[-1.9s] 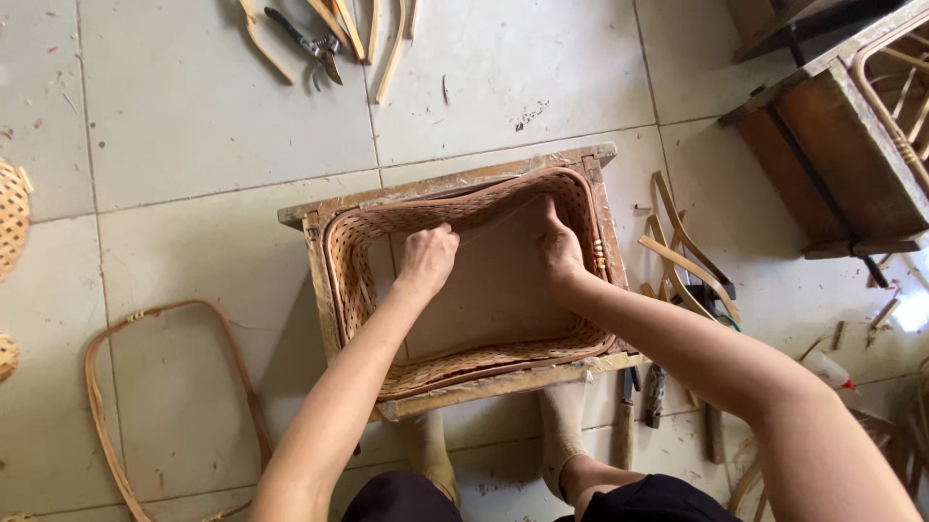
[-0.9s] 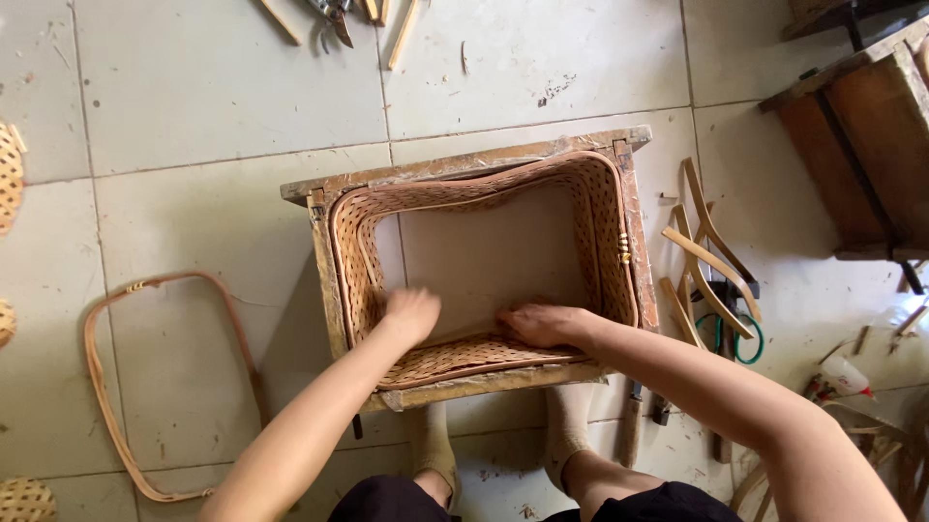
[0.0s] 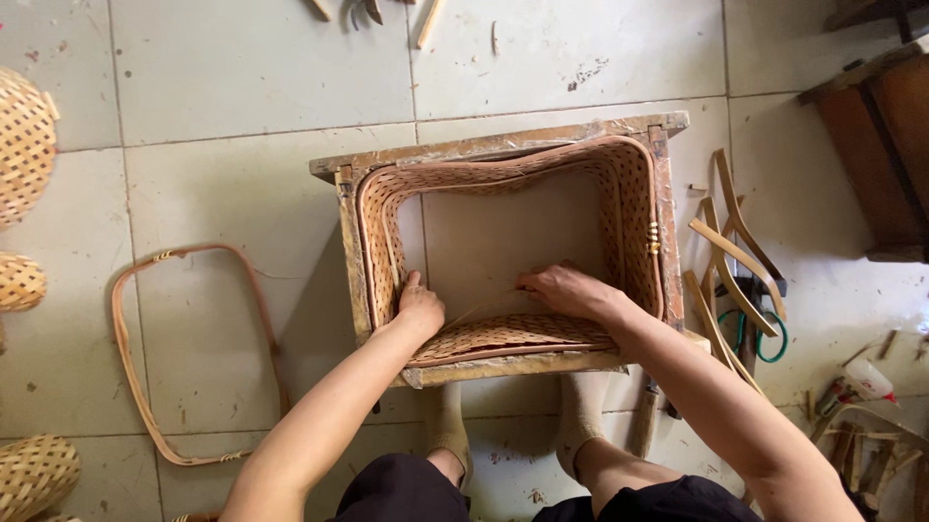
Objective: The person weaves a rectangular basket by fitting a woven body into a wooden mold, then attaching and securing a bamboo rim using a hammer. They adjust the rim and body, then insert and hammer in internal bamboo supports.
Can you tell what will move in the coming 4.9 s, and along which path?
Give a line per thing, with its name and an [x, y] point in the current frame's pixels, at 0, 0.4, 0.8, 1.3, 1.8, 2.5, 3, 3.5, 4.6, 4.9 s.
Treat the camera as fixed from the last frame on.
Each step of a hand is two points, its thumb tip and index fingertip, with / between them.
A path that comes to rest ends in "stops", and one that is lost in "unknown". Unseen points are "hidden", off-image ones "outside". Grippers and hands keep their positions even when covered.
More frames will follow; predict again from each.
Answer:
left hand: [433, 312]/[427, 316] [433, 316]/[425, 318] [461, 328]/[503, 321] [481, 216]/[498, 202] [494, 177]/[500, 164] [497, 177]/[496, 162] [501, 167]/[494, 155] stops
right hand: [531, 295]/[517, 283] [529, 297]/[510, 286] [540, 317]/[514, 315] [544, 211]/[534, 202] [536, 162]/[536, 154] [539, 155]/[534, 151] [528, 213]/[524, 213] [528, 195]/[506, 180] [526, 269]/[519, 258] [523, 182]/[510, 181]

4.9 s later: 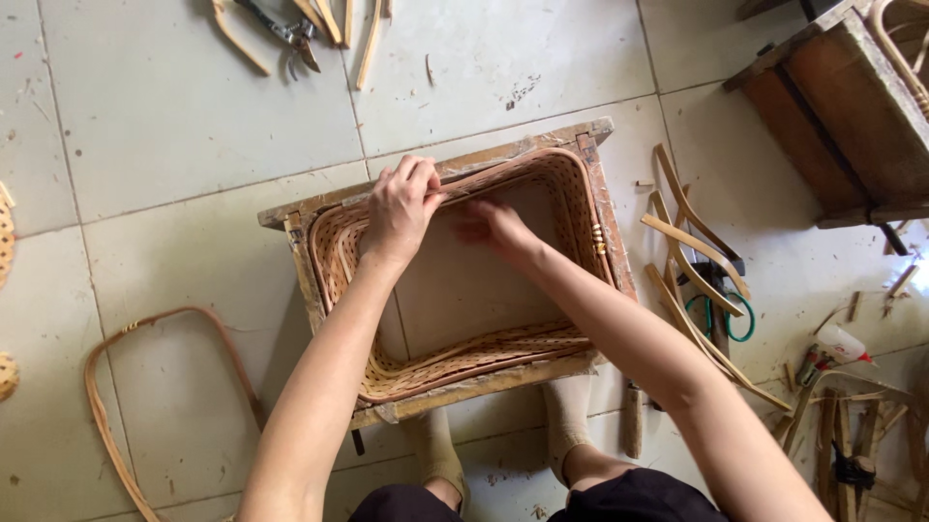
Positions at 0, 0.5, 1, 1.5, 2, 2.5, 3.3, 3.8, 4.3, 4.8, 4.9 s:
thin pale bamboo hoop: [462, 276] [466, 272] [460, 263] [448, 229] [746, 171] [686, 234] stops
left hand: [442, 195]/[432, 182] [446, 189]/[433, 179] [442, 195]/[430, 186] [345, 174]/[332, 150] [448, 231]/[456, 197] [456, 202]/[453, 195] [460, 212]/[458, 212] [477, 211]/[439, 158] [471, 202]/[441, 166] [480, 208]/[454, 161] [493, 260]/[481, 209]
right hand: [474, 206]/[462, 207] [475, 194]/[461, 198] [474, 207]/[475, 208] [489, 202]/[482, 196] [882, 166]/[846, 156] [579, 177]/[575, 165] [572, 175]/[572, 174] [569, 177]/[565, 175] [458, 245]/[453, 223] [495, 297]/[491, 285] [531, 332]/[534, 311]

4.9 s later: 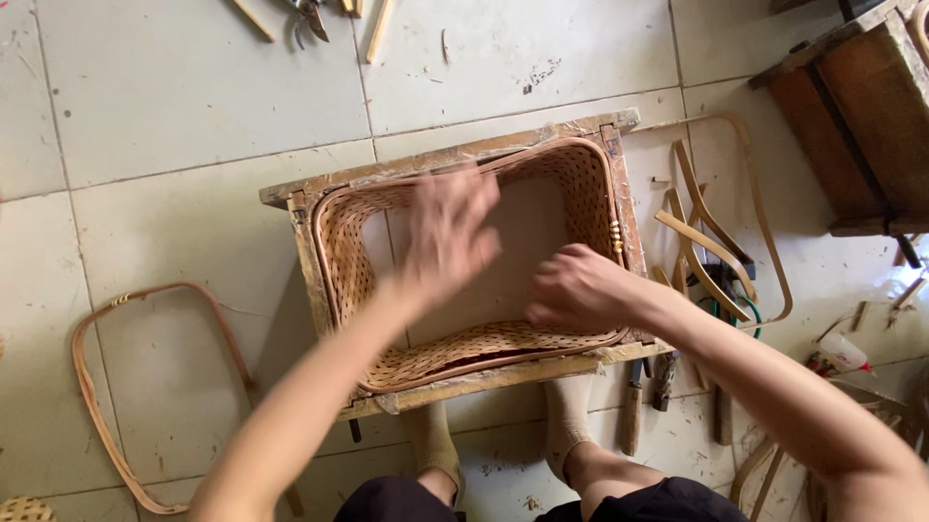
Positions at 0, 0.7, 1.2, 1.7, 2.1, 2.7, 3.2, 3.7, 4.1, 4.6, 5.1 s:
thin pale bamboo hoop: [705, 222] [705, 222] [705, 222] [705, 222] [706, 223] [626, 261] [533, 220] [493, 270] [495, 262] [479, 259] [475, 264]
left hand: [502, 245]/[489, 192] [519, 309]/[511, 256] [491, 178]/[461, 141] [493, 173]/[460, 142] [450, 222]/[430, 186] [498, 289]/[492, 271] [482, 311]/[509, 297] [511, 350]/[517, 336] [485, 343]/[490, 333] [466, 309]/[473, 302] [436, 214]/[443, 196]
right hand: [537, 320]/[541, 299] [623, 345]/[631, 335] [624, 359]/[621, 331] [598, 151]/[606, 96] [643, 222]/[644, 212] [600, 256]/[578, 244] [620, 143]/[614, 123] [534, 175]/[534, 166] [556, 149]/[570, 139] [602, 164]/[582, 160] [600, 251]/[577, 214]

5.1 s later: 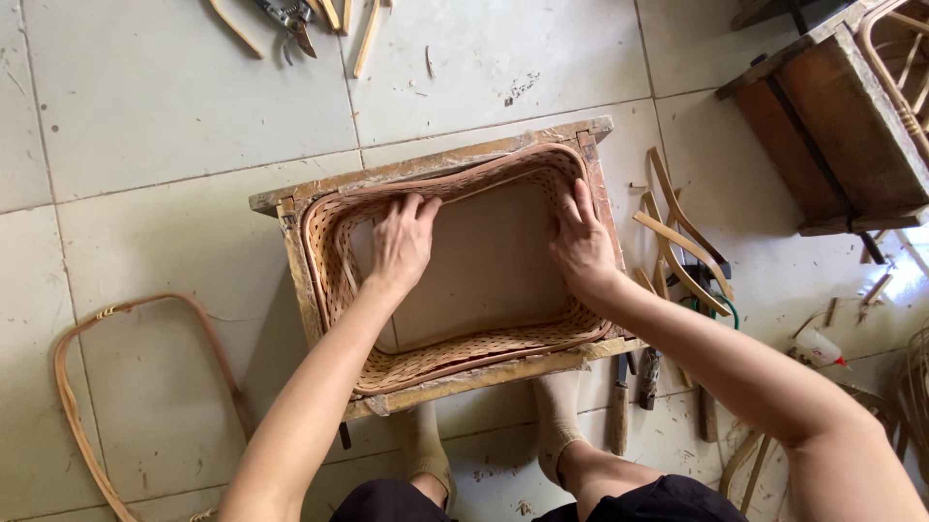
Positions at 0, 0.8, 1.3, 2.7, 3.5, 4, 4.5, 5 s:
left hand: [423, 215]/[430, 198] [435, 197]/[420, 217] [401, 333]/[398, 335] [403, 338]/[410, 336] [453, 354]/[460, 337] [445, 343]/[451, 330] [443, 313]/[448, 301] [446, 343]/[454, 325]
right hand: [582, 250]/[560, 215] [543, 266]/[533, 248] [499, 320]/[491, 314] [494, 319]/[473, 314] [481, 349]/[475, 340] [493, 355]/[472, 340] outside outside

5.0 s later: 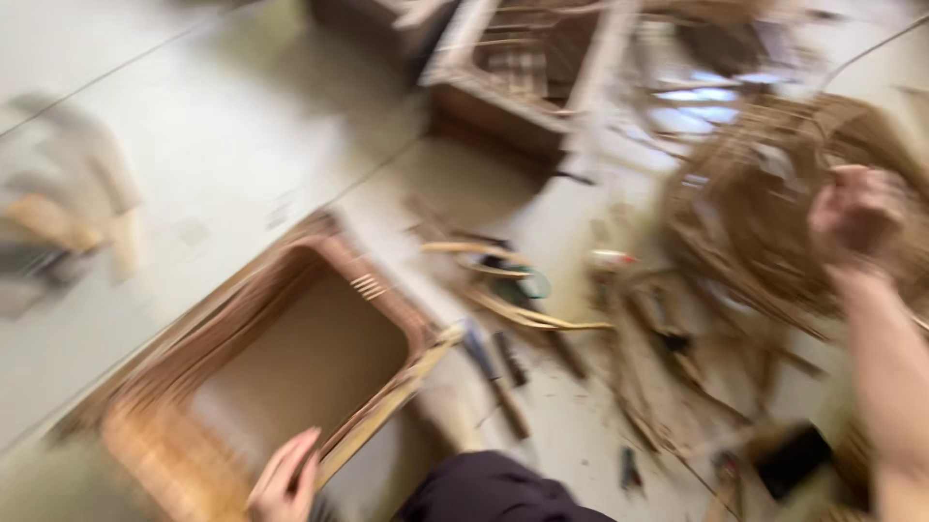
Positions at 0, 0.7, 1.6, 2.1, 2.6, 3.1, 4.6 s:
thin pale bamboo hoop: [878, 130] [319, 345] [289, 335] [289, 339] [281, 354] [269, 349] [290, 346]
left hand: [313, 441]/[312, 421] outside/[252, 505] [307, 516]/[265, 499] stops
right hand: [824, 182]/[824, 189] [353, 451]/[300, 471] [327, 452]/[307, 459] [324, 457]/[307, 463] [345, 235]/[355, 225] [346, 228]/[349, 234] [168, 455]/[184, 437]

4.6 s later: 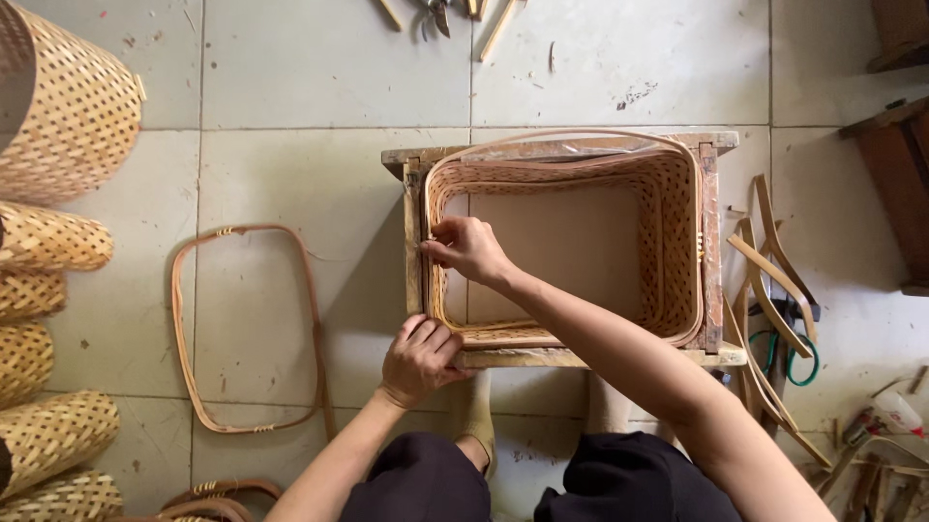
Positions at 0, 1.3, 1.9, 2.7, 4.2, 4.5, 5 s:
thin pale bamboo hoop: [563, 239] [558, 248] [545, 250] [546, 244] [537, 252] stops
short curved bamboo strips: [772, 284] [772, 284] [772, 284] [772, 284] [772, 284] [772, 284] [747, 282]
left hand: [475, 372]/[454, 340] [422, 251]/[403, 246] [527, 202]/[555, 161] [559, 201]/[555, 200] [579, 204]/[558, 131] [576, 196]/[554, 134] [574, 193]/[555, 134]
right hand: [423, 244]/[432, 238] [541, 204]/[540, 197] [552, 200]/[546, 181] [698, 236]/[699, 227] [672, 359]/[673, 320] [679, 361]/[673, 325] [757, 341]/[805, 309]

